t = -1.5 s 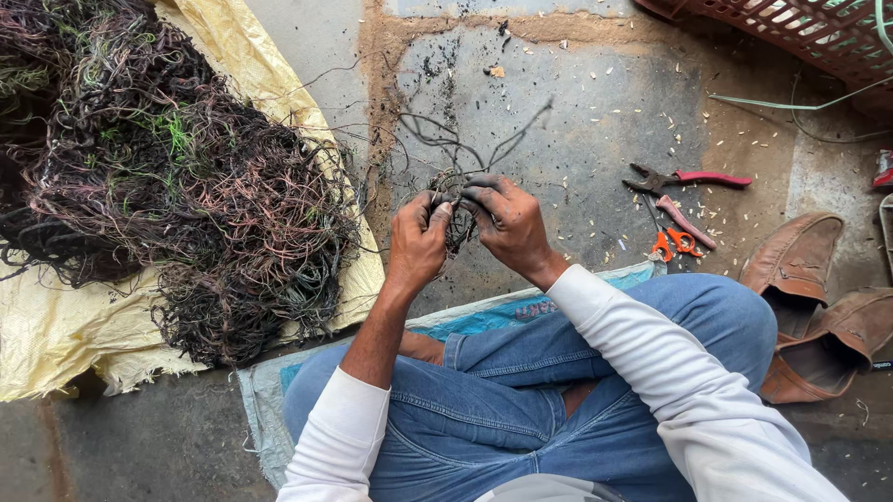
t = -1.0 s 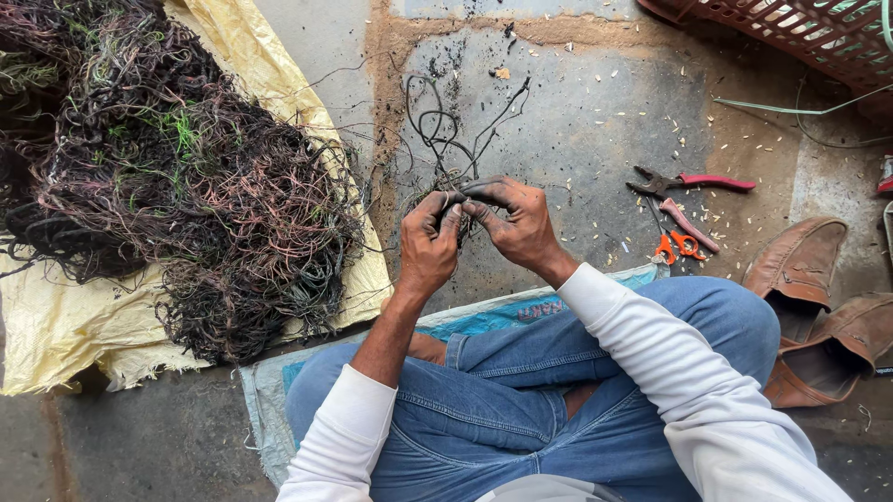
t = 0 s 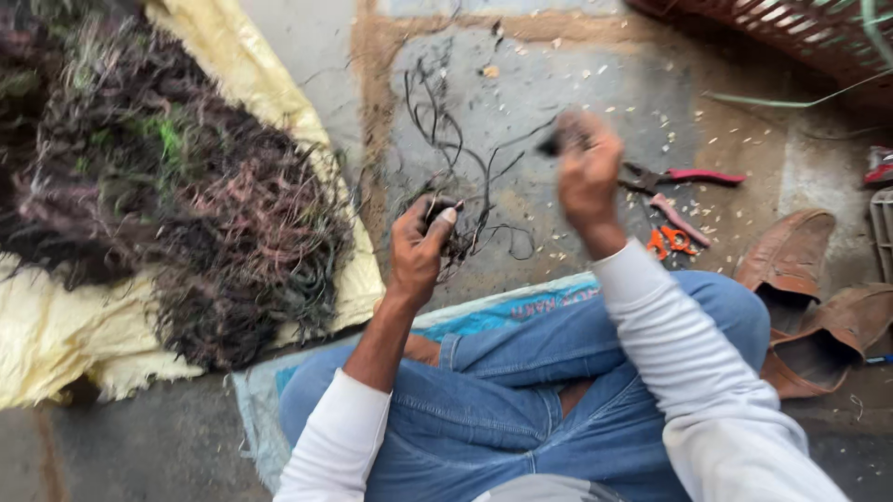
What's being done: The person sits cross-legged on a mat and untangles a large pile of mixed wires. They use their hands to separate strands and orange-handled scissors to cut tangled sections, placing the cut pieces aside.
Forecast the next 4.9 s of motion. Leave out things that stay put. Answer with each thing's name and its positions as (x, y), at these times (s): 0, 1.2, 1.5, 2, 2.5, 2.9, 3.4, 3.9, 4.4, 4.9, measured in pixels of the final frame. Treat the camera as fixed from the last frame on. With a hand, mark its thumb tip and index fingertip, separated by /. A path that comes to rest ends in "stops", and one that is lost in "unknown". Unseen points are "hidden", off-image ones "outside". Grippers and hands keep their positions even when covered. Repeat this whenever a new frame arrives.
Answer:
small tangled bunch of dark wires: (458, 212) (475, 194) (484, 196) (489, 189) (477, 192) (478, 187) (481, 187) (485, 185) (475, 184) (474, 187)
left hand: (450, 214)/(457, 213) (471, 224)/(454, 236) (474, 219)/(470, 214) (467, 212)/(467, 201) (468, 213)/(465, 208) (470, 216)/(466, 213) (475, 220)/(473, 218) (474, 217)/(469, 216) (456, 210)/(460, 208) (456, 208)/(459, 188)
right hand: (566, 119)/(554, 138) (471, 205)/(474, 189) (481, 188)/(494, 177) (491, 173)/(502, 167) (468, 201)/(472, 198) (476, 195)/(473, 195) (489, 181)/(477, 192) (492, 178)/(479, 188) (494, 174)/(490, 165) (479, 187)/(477, 180)

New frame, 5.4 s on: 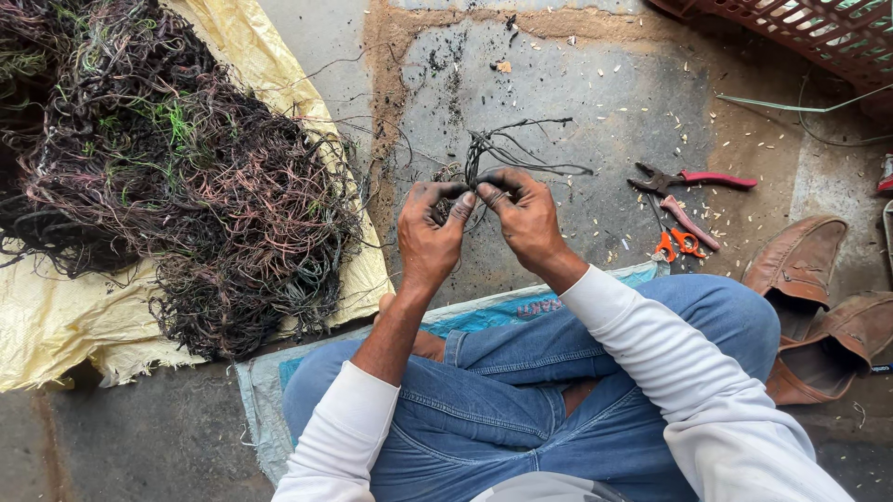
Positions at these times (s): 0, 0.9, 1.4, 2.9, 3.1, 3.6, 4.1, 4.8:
small tangled bunch of dark wires: (472, 174) (450, 185) (445, 188) (455, 193) (450, 194) (466, 198) (465, 191) (456, 192)
left hand: (472, 196)/(462, 185) (418, 171)/(424, 177) (398, 167)/(407, 176) (405, 175)/(411, 173) (388, 160)/(385, 147) (456, 212)/(462, 202) (437, 202)/(442, 190) (414, 176)/(420, 161)
right hand: (479, 189)/(477, 185) (498, 186)/(497, 169) (489, 187)/(484, 172) (487, 205)/(477, 187) (487, 204)/(482, 187) (492, 205)/(486, 190) (492, 206)/(488, 198) (498, 196)/(497, 179)

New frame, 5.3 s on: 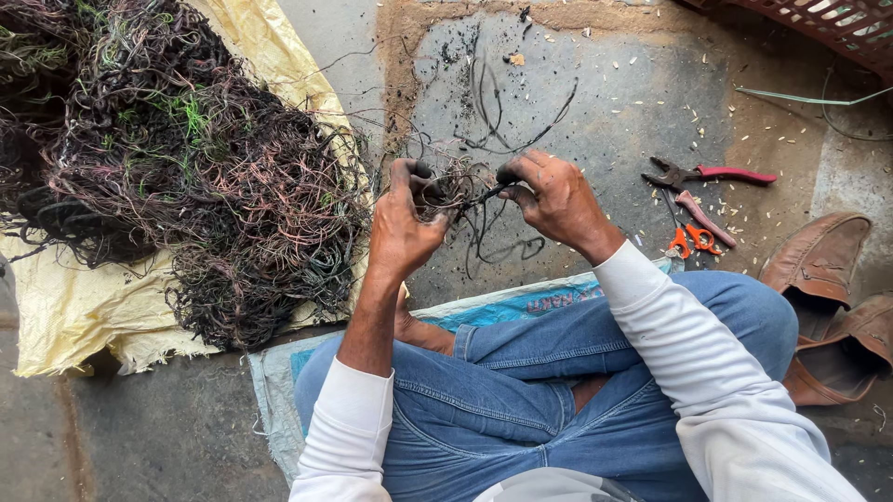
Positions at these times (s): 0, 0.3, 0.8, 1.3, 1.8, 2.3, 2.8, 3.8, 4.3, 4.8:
small tangled bunch of dark wires: (463, 187) (462, 187) (463, 178) (468, 184) (466, 189) (459, 197) (459, 197) (453, 188) (439, 179) (453, 181)
left hand: (447, 208)/(424, 175) (435, 204)/(425, 184) (452, 210)/(454, 202) (458, 214)/(449, 191) (456, 227)/(449, 208) (450, 218)/(447, 203) (440, 210)/(435, 204) (446, 206)/(432, 197) (461, 222)/(439, 196) (458, 226)/(442, 194)
right hand: (506, 192)/(505, 175) (499, 198)/(501, 179) (475, 215)/(461, 194) (475, 219)/(471, 200) (475, 227)/(471, 211) (510, 169)/(520, 137) (476, 225)/(475, 208) (504, 189)/(495, 175) (474, 230)/(446, 210) (465, 225)/(468, 208)

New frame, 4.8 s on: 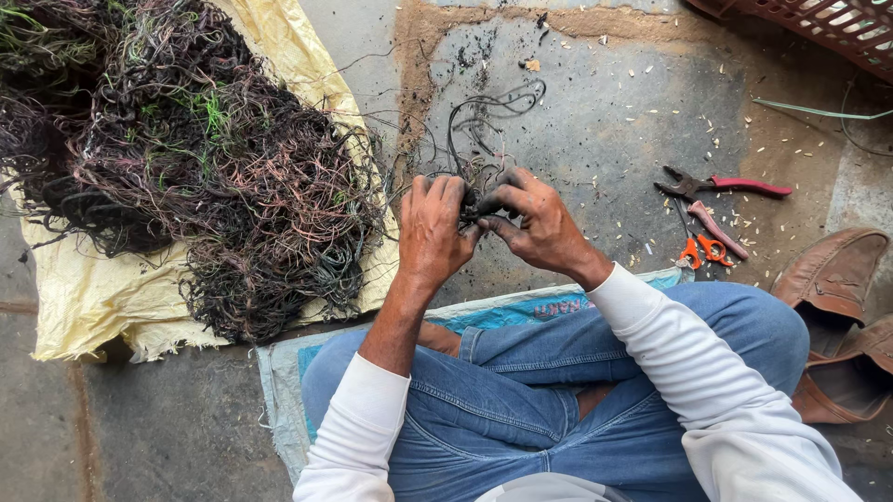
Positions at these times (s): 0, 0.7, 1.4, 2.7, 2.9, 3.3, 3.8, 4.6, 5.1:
small tangled bunch of dark wires: (472, 181) (477, 176) (477, 183) (483, 193) (477, 192) (470, 193) (476, 189) (454, 188) (457, 171)
orange-handled scissors: (695, 244) (695, 244) (695, 244) (695, 244) (695, 244) (695, 244) (695, 244) (695, 244) (624, 220)
left hand: (474, 226)/(460, 194) (485, 211)/(481, 198) (458, 196)/(462, 194) (473, 204)/(464, 203) (457, 191)/(454, 196) (441, 182)/(438, 176) (450, 183)/(452, 183) (428, 181)/(432, 172) (436, 164)/(445, 153)
right hand: (482, 224)/(486, 207) (500, 198)/(500, 189) (537, 160)/(532, 162) (545, 191)/(547, 152) (548, 174)/(549, 163) (573, 143)/(573, 148) (551, 154)/(560, 147) (690, 199)/(699, 199) (630, 188)/(645, 183)

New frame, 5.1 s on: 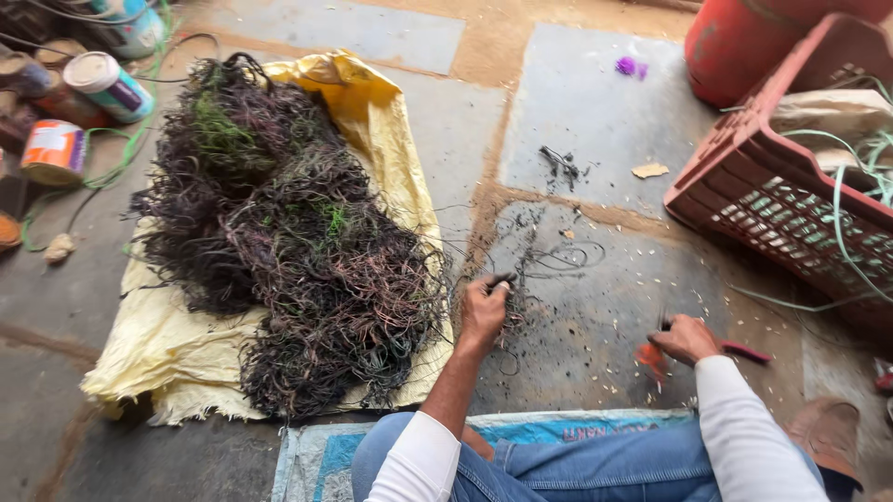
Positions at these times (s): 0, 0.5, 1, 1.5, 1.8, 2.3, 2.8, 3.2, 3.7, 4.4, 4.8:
small tangled bunch of dark wires: (519, 293) (537, 306) (526, 317) (532, 311) (537, 312) (535, 317) (546, 316) (546, 318) (543, 323) (534, 319) (533, 326)
orange-handled scissors: (652, 357) (549, 347) (553, 325) (554, 321) (564, 328) (578, 342) (580, 339) (582, 341) (593, 327) (584, 325) (614, 300)
left hand: (504, 284)/(510, 278) (525, 303)/(530, 296) (525, 305)/(522, 313) (518, 298)/(520, 304) (530, 308)/(529, 313) (520, 305)/(526, 303) (535, 315)/(536, 323) (538, 320)/(539, 329) (534, 320)/(538, 328) (524, 331)/(519, 318) (520, 326)/(520, 324)
right hand: (650, 335)/(661, 333) (548, 323)/(542, 323) (570, 317)/(564, 315) (590, 319)/(590, 312) (551, 348)/(559, 319) (572, 362)/(561, 350) (578, 359)/(561, 351) (579, 360)/(561, 351) (584, 344)/(571, 334) (577, 340)/(560, 330) (604, 309)/(591, 302)

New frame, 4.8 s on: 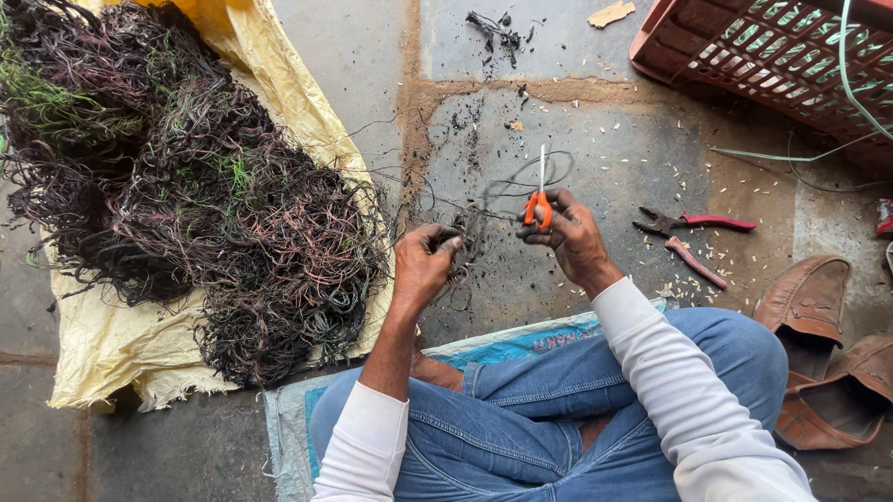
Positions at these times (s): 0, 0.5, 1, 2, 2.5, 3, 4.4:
orange-handled scissors: (539, 199) (489, 273) (485, 263) (486, 259) (533, 208) (579, 181) (577, 165)
left hand: (454, 240)/(456, 237) (443, 223)/(446, 222) (467, 235)/(462, 237) (471, 238)/(457, 237) (445, 222)/(443, 223) (466, 254)/(442, 206) (430, 233)/(429, 230)
right hand: (542, 207)/(532, 200) (499, 286)/(483, 281) (495, 275)/(478, 268) (498, 274)/(480, 262) (539, 221)/(523, 210) (576, 191)/(569, 174) (565, 183)/(570, 161)

